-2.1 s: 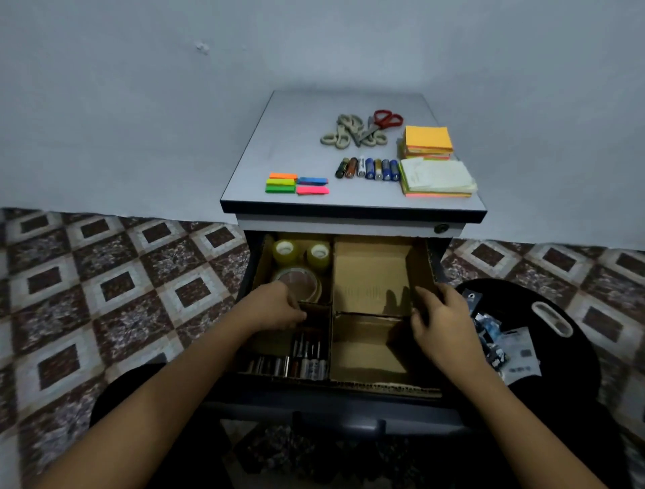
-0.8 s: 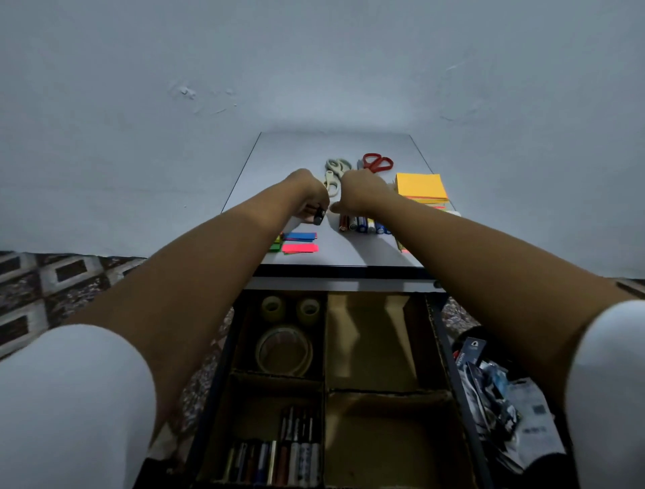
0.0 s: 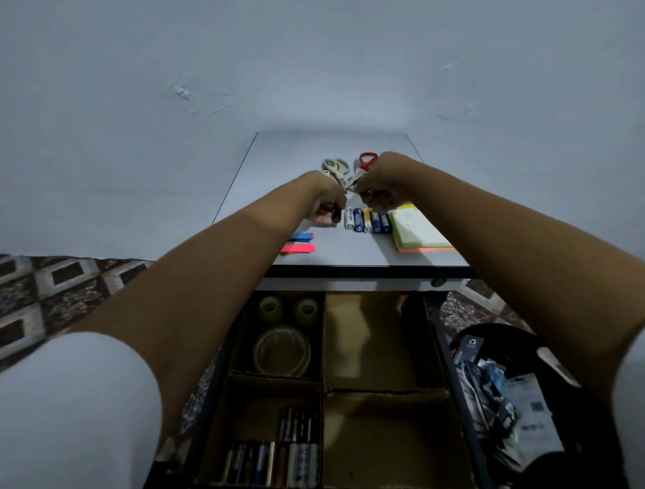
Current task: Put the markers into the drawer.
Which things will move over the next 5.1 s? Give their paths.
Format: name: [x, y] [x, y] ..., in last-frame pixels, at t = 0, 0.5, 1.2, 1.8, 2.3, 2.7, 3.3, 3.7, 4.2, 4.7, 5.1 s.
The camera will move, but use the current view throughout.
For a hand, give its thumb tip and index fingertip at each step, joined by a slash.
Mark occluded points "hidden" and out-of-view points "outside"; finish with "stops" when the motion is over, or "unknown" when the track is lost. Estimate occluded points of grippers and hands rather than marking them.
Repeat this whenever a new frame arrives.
black battery: [337, 214] [340, 221] [308, 211] [309, 213] [313, 212] [310, 211] [299, 335] hidden hidden hidden hidden
brown battery: [367, 196] [371, 205] [333, 210] [336, 214] [344, 207] [344, 205] [341, 297] [323, 407] [323, 412] [320, 408] [255, 421]
white battery: [349, 219] [349, 222] [317, 210] [319, 212] [323, 211] [321, 211] [305, 315] [287, 423] [270, 420] stops
blue battery: [359, 220] [359, 220] [338, 219] [354, 223] [359, 219] [358, 218] [347, 314] [329, 426] [327, 431] [323, 423] [263, 434]
left hand: [339, 208]/[337, 209] [350, 216]/[344, 213] [317, 203]/[313, 204] [319, 206]/[315, 205] [323, 206]/[319, 204] [320, 204]/[316, 203] [300, 315]/[301, 308] [287, 420]/[282, 420] [266, 410]/[260, 422] [253, 414]/[263, 422] [206, 381]/[220, 366]
right hand: [356, 190]/[363, 192] [360, 202]/[367, 199] [337, 208]/[347, 200] [339, 213]/[352, 210] [352, 216]/[356, 209] [353, 213]/[355, 209] [341, 307]/[341, 294] [322, 415]/[318, 401] [320, 419]/[315, 405] [317, 414]/[313, 399] [254, 424]/[252, 411]

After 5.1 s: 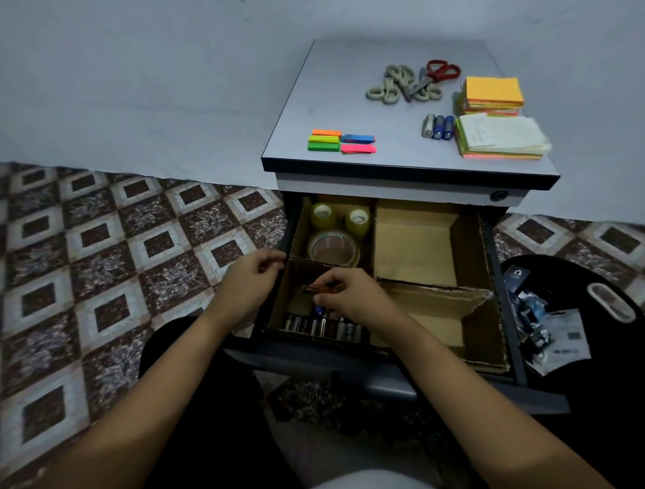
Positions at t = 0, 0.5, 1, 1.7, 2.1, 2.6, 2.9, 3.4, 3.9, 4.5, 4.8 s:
brown battery: [316, 288] [310, 286] [309, 300] [308, 303] hidden hidden hidden hidden hidden hidden hidden
blue battery: [319, 308] [297, 303] stops
silver and yellow battery: [428, 125] [428, 125] [428, 125] [428, 125] [428, 125] [428, 131] [420, 131] [411, 128] [427, 132] [430, 131] [440, 134]
blue battery: [438, 126] [438, 126] [438, 126] [438, 126] [438, 126] [438, 126] [438, 126] [438, 126] [438, 126] [438, 126] [455, 130]
blue battery: [448, 127] [448, 127] [448, 127] [448, 127] [448, 127] [448, 127] [448, 127] [441, 121] [452, 102] [469, 93] [471, 95]
left hand: [274, 259]/[284, 251] [284, 246]/[280, 230] [284, 247]/[280, 231] [293, 240]/[287, 216] [383, 127]/[388, 119] [426, 124]/[424, 118] [419, 128]/[422, 118] [414, 121]/[414, 117] [439, 122]/[418, 114] [435, 124]/[433, 123] [449, 131]/[441, 124]
right hand: [313, 295]/[311, 286] [309, 288]/[311, 285] [318, 297]/[318, 300] [336, 247]/[329, 241] [454, 132]/[449, 135] [467, 107]/[468, 110] [459, 111]/[466, 116] [439, 124]/[450, 113] [450, 102]/[471, 94] [466, 93]/[489, 89] [471, 96]/[489, 91]

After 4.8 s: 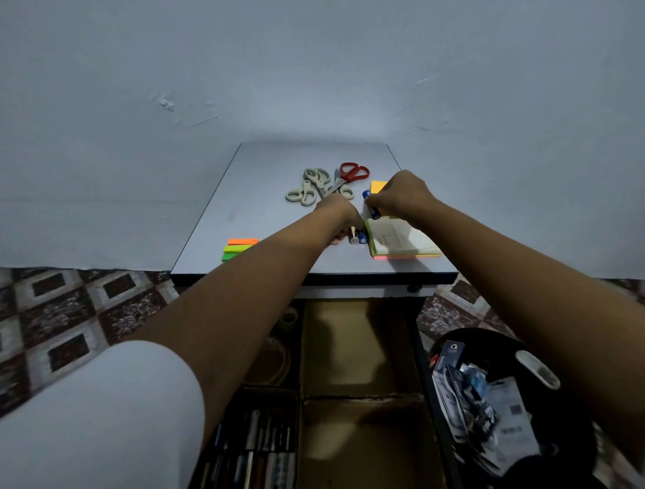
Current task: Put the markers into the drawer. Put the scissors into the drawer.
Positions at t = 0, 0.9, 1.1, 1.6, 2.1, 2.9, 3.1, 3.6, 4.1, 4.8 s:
silver and yellow battery: [353, 235] [332, 236] [322, 239] [251, 389] [254, 429] [263, 432] hidden hidden hidden [267, 439]
blue battery: [362, 235] [341, 239] [334, 239] [264, 390] [264, 436] [273, 435] [276, 434] [279, 432] stops
blue battery: [371, 205] [371, 210] [362, 211] [299, 380] [283, 414] [293, 426] stops
left hand: [360, 231]/[352, 227] [346, 233]/[338, 235] [338, 233]/[332, 231] [269, 384]/[268, 381] [270, 429]/[264, 427] [280, 428]/[268, 424] [280, 420]/[276, 416] [279, 419]/[273, 427] [274, 403]/[270, 400] [292, 203]/[293, 205]
right hand: [372, 203]/[385, 202] [370, 214]/[374, 213] [360, 212]/[359, 216] [289, 386]/[292, 390] [272, 418]/[284, 407] [380, 409]/[383, 392] [389, 415]/[395, 383] [388, 415]/[393, 382] [389, 419]/[393, 387] [349, 201]/[348, 196]

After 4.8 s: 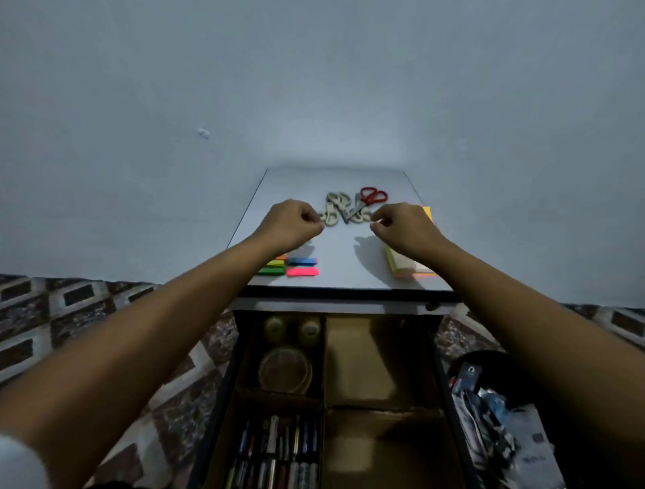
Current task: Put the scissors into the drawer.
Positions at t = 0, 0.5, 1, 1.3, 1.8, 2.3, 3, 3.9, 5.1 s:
red-handled scissors: [368, 200] [370, 192] [365, 183] [362, 176] [374, 267] [383, 366] [377, 357] stops
cream-handled scissors: [329, 215] [330, 216] [328, 212] [313, 201] [304, 254] [317, 368] [333, 361] [357, 350] [359, 346]
left hand: [321, 223]/[321, 224] [338, 209]/[324, 207] [332, 222]/[318, 219] [323, 209]/[302, 211] [316, 275]/[305, 263] [328, 405]/[316, 365] [344, 392]/[331, 352] [357, 369]/[354, 351] [364, 359]/[358, 351]
right hand: [373, 222]/[371, 218] [361, 208]/[356, 204] [355, 201]/[352, 195] [362, 173]/[356, 169] [395, 287]/[381, 272] [395, 379]/[375, 354] [373, 372]/[377, 372] [411, 382]/[414, 359] [411, 378]/[412, 358]

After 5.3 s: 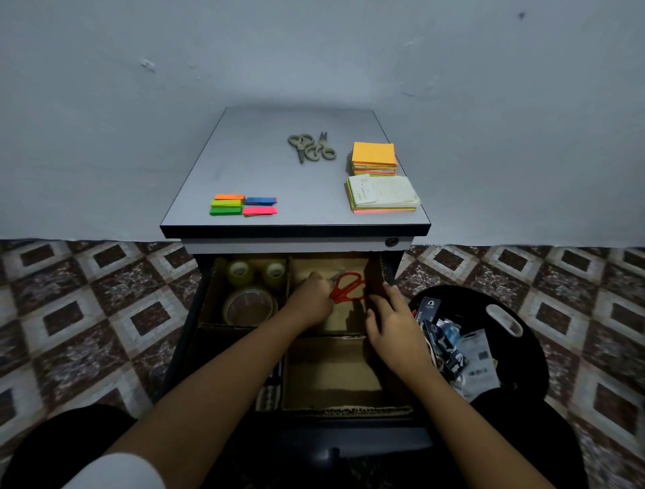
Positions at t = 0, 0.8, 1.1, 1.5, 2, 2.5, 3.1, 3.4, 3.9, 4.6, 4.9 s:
cream-handled scissors: [332, 281] [315, 293] stops
cream-handled scissors: [300, 144] [300, 144] [300, 144] [302, 142] [300, 141] [308, 141] [307, 142] [293, 216] [299, 281] [344, 291] [345, 305]
cream-handled scissors: [321, 149] [321, 149] [321, 149] [315, 154] [313, 154] [330, 129] [354, 163] [379, 276] [364, 301] [349, 328] [349, 328]
left hand: [337, 296]/[336, 292] [287, 149]/[289, 143] [288, 145]/[285, 144] [310, 145]/[296, 152] [301, 148]/[293, 157] [293, 148]/[290, 152] [284, 161]/[287, 158] [264, 237]/[266, 235] [272, 295]/[276, 293] [327, 302]/[330, 299] [332, 312]/[335, 311]
right hand: [369, 307]/[371, 291] [335, 141]/[337, 135] [324, 134]/[332, 134] [313, 137]/[323, 141] [311, 148]/[317, 141] [326, 127]/[333, 131] [349, 166]/[349, 152] [377, 287]/[367, 271] [354, 321]/[333, 328] [376, 309]/[379, 287] [379, 310]/[380, 287]

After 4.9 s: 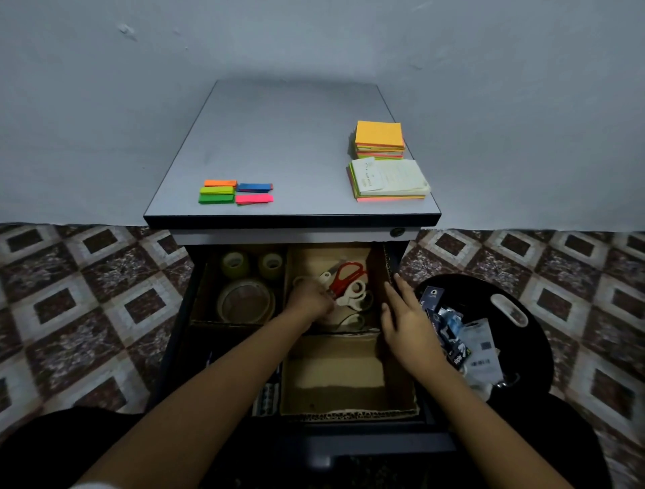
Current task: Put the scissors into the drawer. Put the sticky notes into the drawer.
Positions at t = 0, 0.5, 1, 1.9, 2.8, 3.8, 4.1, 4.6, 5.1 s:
white sticky note pad: [390, 176] [390, 176] [390, 176] [386, 177] [390, 165] [317, 350] [341, 350] [348, 372] [322, 379]
green sticky note pad: hidden hidden hidden [380, 196] [383, 188] [273, 357] [273, 333] [263, 323] [266, 323]
left hand: [333, 306]/[336, 305] [330, 313]/[331, 314] [330, 318]/[329, 312] [342, 187]/[359, 189] [352, 178]/[362, 183] [273, 352]/[284, 352] [244, 340]/[251, 342] [233, 336]/[239, 334] [239, 337]/[243, 333]
right hand: [382, 305]/[384, 279] [381, 304]/[383, 279] [383, 305]/[385, 279] [410, 173]/[421, 188] [409, 169]/[417, 166] [350, 347]/[350, 356] [371, 361]/[372, 354] [374, 380]/[376, 375] [354, 382]/[355, 374]

